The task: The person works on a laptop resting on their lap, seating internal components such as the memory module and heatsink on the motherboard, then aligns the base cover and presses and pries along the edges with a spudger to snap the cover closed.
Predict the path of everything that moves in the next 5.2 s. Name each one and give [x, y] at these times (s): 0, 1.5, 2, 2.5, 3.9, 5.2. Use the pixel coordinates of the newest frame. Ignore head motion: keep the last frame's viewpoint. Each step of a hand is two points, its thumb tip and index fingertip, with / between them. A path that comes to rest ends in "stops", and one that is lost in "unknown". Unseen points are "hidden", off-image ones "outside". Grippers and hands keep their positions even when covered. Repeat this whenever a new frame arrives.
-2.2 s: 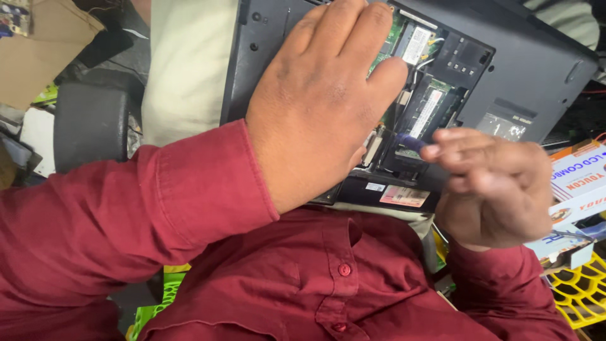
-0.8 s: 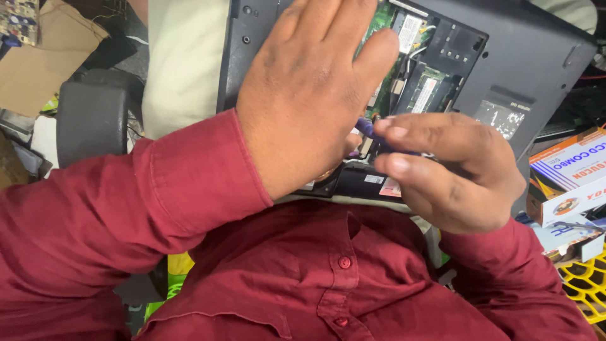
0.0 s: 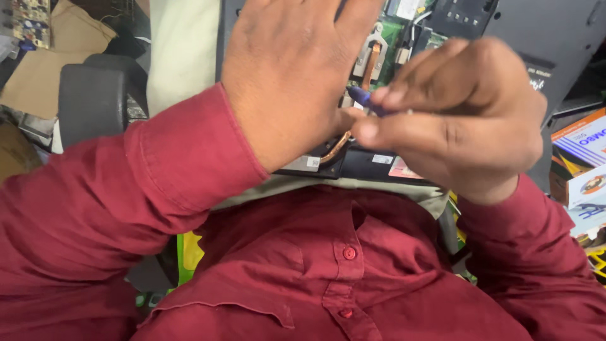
laptop with blue lid and black base: [417, 52] hidden hidden hidden [401, 72] [401, 72]
blue screwdriver: [371, 102] hidden hidden [435, 157] [395, 147] [391, 159]
right hand: [368, 110]/[363, 117] [382, 90]/[362, 99] [382, 85]/[363, 103] [445, 150]/[485, 152] [413, 161]/[424, 166] [381, 180]/[404, 185]

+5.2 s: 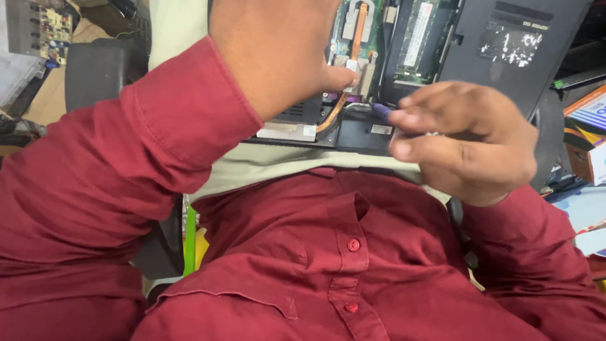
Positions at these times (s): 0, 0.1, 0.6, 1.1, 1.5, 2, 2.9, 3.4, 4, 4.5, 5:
blue screwdriver: [390, 115] [400, 116] [390, 110] [370, 106] [358, 104] [340, 109] [347, 102] [347, 103] [347, 104] [343, 104] [342, 105]
left hand: [345, 76]/[325, 15] [347, 74]/[328, 14] [345, 75]/[325, 14] [349, 74]/[338, 6] [352, 70]/[329, 15] [364, 54]/[343, 10] [357, 39]/[331, 30] [361, 39]/[334, 30] [354, 36]/[330, 28] stops
right hand: [382, 142]/[406, 139] [382, 136]/[405, 136] [399, 115]/[405, 129] [398, 103]/[419, 116] [388, 97]/[396, 114] [363, 105]/[350, 118] [338, 100]/[363, 97] [350, 104]/[360, 104] [353, 101]/[356, 107] [353, 107]/[352, 113] [351, 103]/[347, 115]

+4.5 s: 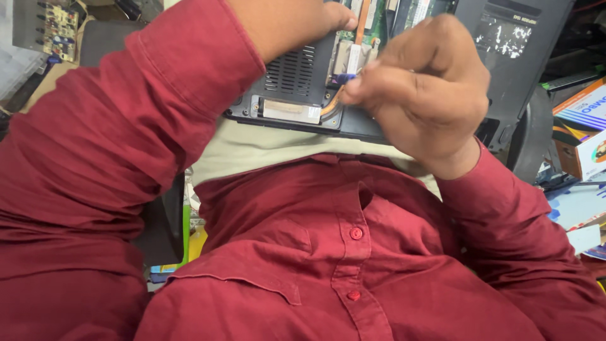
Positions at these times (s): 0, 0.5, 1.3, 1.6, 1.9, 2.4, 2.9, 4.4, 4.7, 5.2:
blue screwdriver: [347, 79] [346, 80] [354, 83] [351, 88] [354, 83] [475, 35] [454, 24] [424, 16] [412, 19] [416, 16]
left hand: [351, 26]/[327, 20] [350, 25]/[327, 19] [350, 23]/[329, 17] [350, 21]/[329, 12] [354, 21]/[332, 18] [353, 17]/[327, 13] [354, 16]/[327, 12] [350, 10]/[333, 19] [349, 9]/[335, 19] [348, 13]/[312, 4]
right hand: [357, 85]/[357, 86] [354, 80]/[352, 89] [352, 81]/[354, 88] [347, 86]/[339, 91] [348, 87]/[342, 95] [421, 42]/[532, 13] [417, 32]/outside [405, 31]/[448, 0] [395, 25]/[432, 11] [404, 16]/outside

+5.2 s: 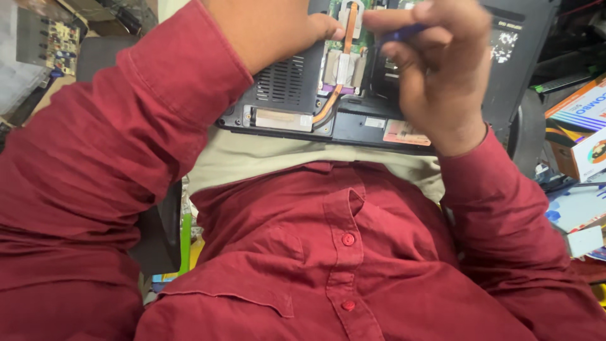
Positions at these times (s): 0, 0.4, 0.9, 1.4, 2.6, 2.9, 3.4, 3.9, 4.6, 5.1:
blue screwdriver: [401, 33] [399, 32] [418, 79] [391, 96] [351, 27] [361, 21] [363, 13] [348, 22] outside outside
left hand: [338, 28]/[304, 19] [337, 29]/[303, 16] [334, 25]/outside [339, 22]/[312, 1] outside/[309, 2] outside outside outside outside outside
right hand: [390, 32]/[428, 12] [387, 37]/[417, 14] [391, 91]/[450, 52] [382, 91]/[386, 97] [352, 27]/[367, 15] [332, 29]/outside [343, 26]/outside [344, 20]/[355, 1] outside outside

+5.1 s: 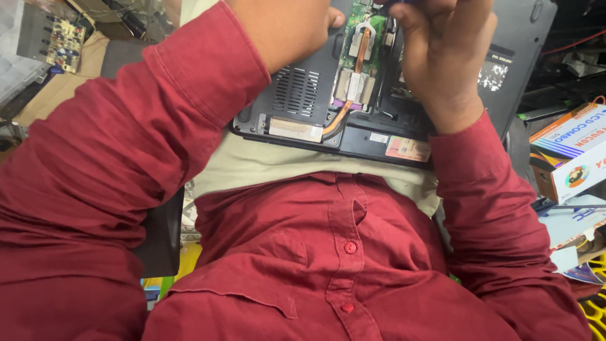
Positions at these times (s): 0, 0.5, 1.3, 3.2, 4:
left hand: [337, 19]/[330, 17] [338, 21]/[317, 11] [336, 18]/[320, 12] outside [225, 234]/[221, 228]
right hand: [407, 7]/outside [399, 1]/outside outside outside [432, 96]/[411, 83]

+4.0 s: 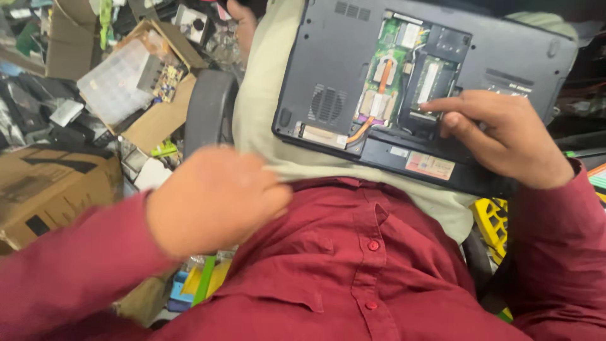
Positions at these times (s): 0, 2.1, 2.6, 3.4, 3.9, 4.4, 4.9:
laptop with blue lid and black base: [417, 83] [411, 94] [462, 123] [458, 88] [593, 113] outside outside
left hand: [256, 216]/[254, 210] outside [336, 87]/[239, 12] [330, 87]/outside [370, 192]/[391, 106] outside outside
right hand: [449, 117]/[430, 106] outside/[583, 19] outside outside outside outside outside

